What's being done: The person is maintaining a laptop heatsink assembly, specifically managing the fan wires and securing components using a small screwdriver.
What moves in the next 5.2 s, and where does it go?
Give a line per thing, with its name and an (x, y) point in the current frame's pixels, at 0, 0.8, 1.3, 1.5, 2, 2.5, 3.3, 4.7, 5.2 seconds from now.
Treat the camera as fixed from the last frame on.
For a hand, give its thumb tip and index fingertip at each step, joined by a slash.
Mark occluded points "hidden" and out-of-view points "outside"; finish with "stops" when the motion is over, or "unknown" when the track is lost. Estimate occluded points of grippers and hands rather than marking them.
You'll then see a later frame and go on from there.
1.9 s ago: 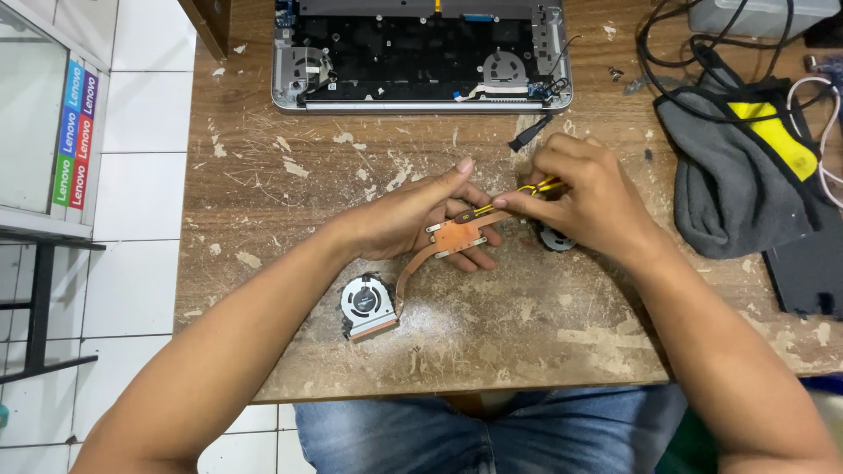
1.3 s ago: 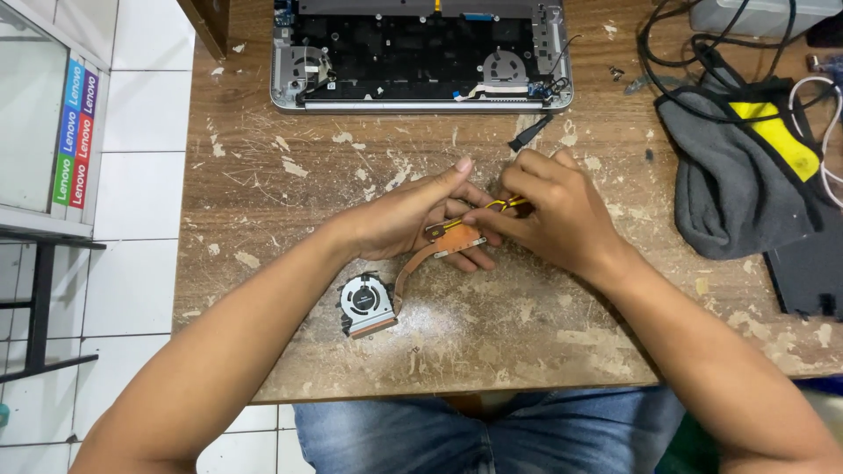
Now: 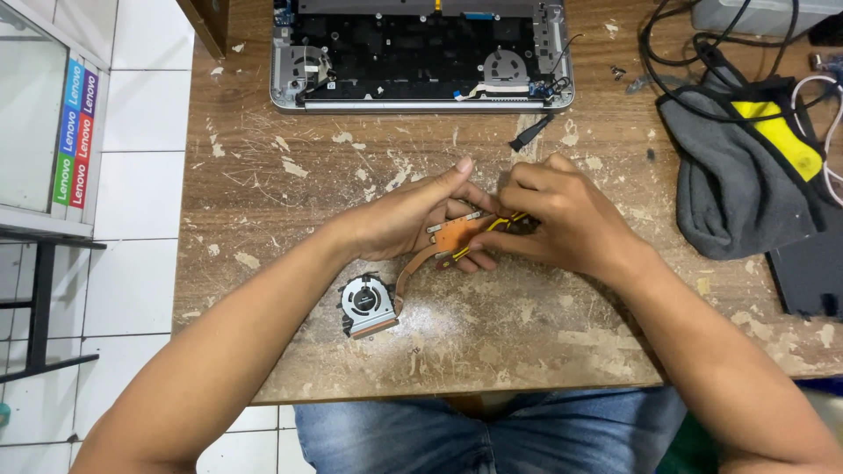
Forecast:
yellow tweezers with cleaning wad: (490, 230) (481, 231) (485, 235) (485, 223) (487, 234) (486, 233) (490, 223) (485, 225) (533, 200)
right hand: (480, 245)/(505, 225) (469, 246)/(500, 225) (475, 249)/(502, 226) (473, 234)/(501, 219) (478, 248)/(505, 227) (474, 246)/(503, 226) (477, 233)/(506, 219) (472, 235)/(501, 219) (516, 212)/(552, 193)

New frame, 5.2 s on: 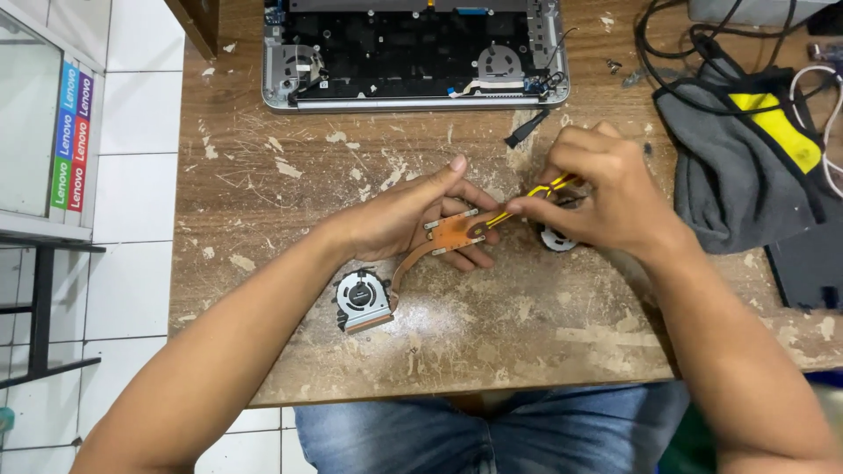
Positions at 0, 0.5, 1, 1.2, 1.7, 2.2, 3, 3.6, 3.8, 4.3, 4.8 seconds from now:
yellow tweezers with cleaning wad: (528, 198) (532, 208) (525, 208) (520, 209) (524, 208) (523, 207) (517, 208) (498, 202) (489, 216) (510, 193) (510, 194)
left hand: (461, 155)/(496, 215) (471, 159)/(504, 220) (454, 161)/(495, 215) (450, 162)/(491, 216) (450, 163)/(490, 216) (449, 165)/(485, 217) (447, 164)/(484, 216) (454, 161)/(490, 213) (450, 163)/(484, 215) (463, 167)/(501, 210) (462, 169)/(500, 212)
right hand: (511, 210)/(547, 190) (514, 221)/(548, 198) (506, 225)/(534, 201) (503, 226)/(531, 202) (506, 223)/(532, 198) (506, 221)/(533, 199) (500, 227)/(530, 203) (481, 214)/(512, 196) (477, 229)/(505, 211) (491, 211)/(527, 183) (489, 206)/(526, 192)

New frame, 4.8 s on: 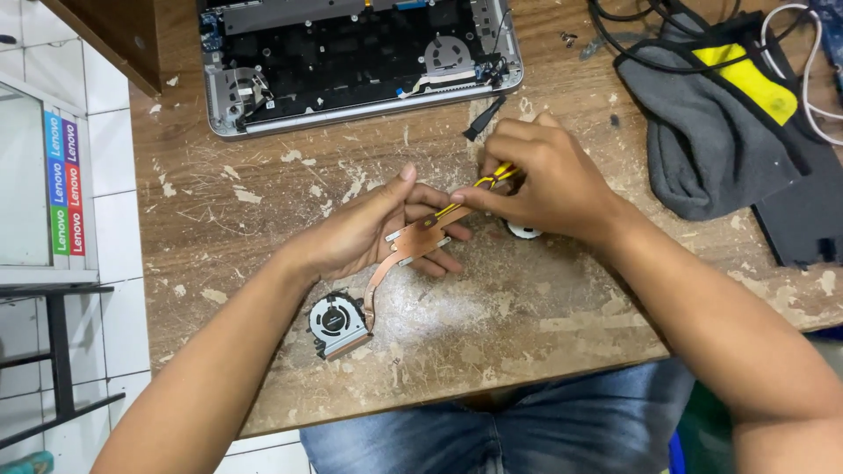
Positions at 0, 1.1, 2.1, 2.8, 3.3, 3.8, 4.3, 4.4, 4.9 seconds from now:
yellow tweezers with cleaning wad: (476, 187) (477, 186) (484, 186) (488, 184) (492, 179) (456, 198) (464, 194) (456, 199) (452, 199)
right hand: (456, 202)/(492, 182) (459, 208)/(483, 179) (467, 205)/(491, 176) (473, 202)/(496, 172) (478, 190)/(510, 166) (459, 200)/(453, 198) (464, 197)/(461, 191) (460, 206)/(456, 198) (457, 204)/(459, 202)

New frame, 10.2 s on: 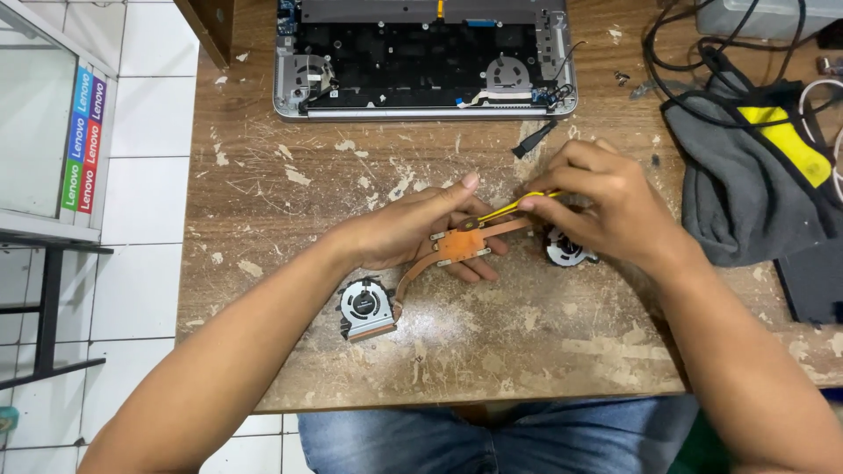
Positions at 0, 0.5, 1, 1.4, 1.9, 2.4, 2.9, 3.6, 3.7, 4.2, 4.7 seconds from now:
yellow tweezers with cleaning wad: (524, 201) (530, 204) (529, 201) (533, 199) (531, 199) (519, 206) (551, 190) (529, 214) (534, 211) (528, 214) (537, 209)
right hand: (521, 203)/(528, 198) (515, 208)/(532, 203) (515, 208)/(527, 204) (521, 201)/(537, 201) (517, 204)/(530, 203) (507, 212)/(517, 208) (539, 195)/(553, 186) (519, 228)/(532, 210) (525, 221)/(540, 204) (519, 228)/(529, 211) (526, 221)/(544, 205)

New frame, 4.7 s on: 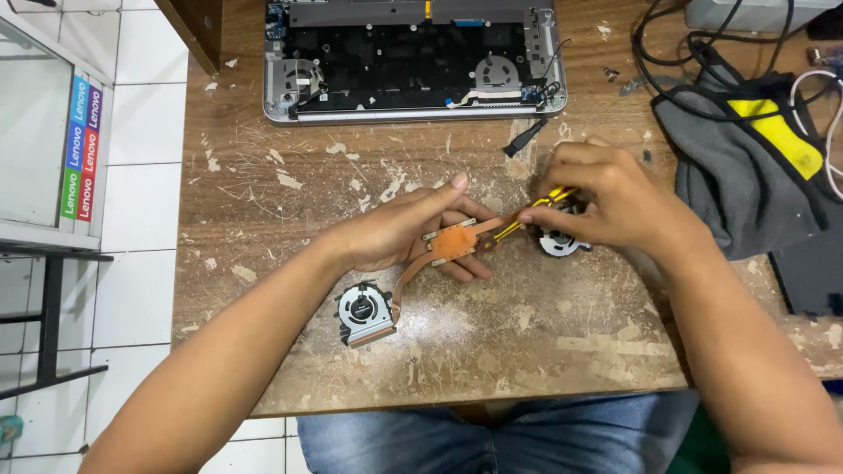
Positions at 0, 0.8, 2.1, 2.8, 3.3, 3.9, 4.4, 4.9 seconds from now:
yellow tweezers with cleaning wad: (532, 209) (503, 221) (485, 233) (478, 227) (487, 213) (482, 222) (500, 211) (502, 201)
right hand: (522, 222)/(539, 205) (496, 229)/(508, 220) (478, 242)/(496, 227) (472, 234)/(490, 223) (481, 219)/(504, 207) (478, 228)/(497, 216) (493, 220)/(509, 206) (493, 207)/(515, 195)

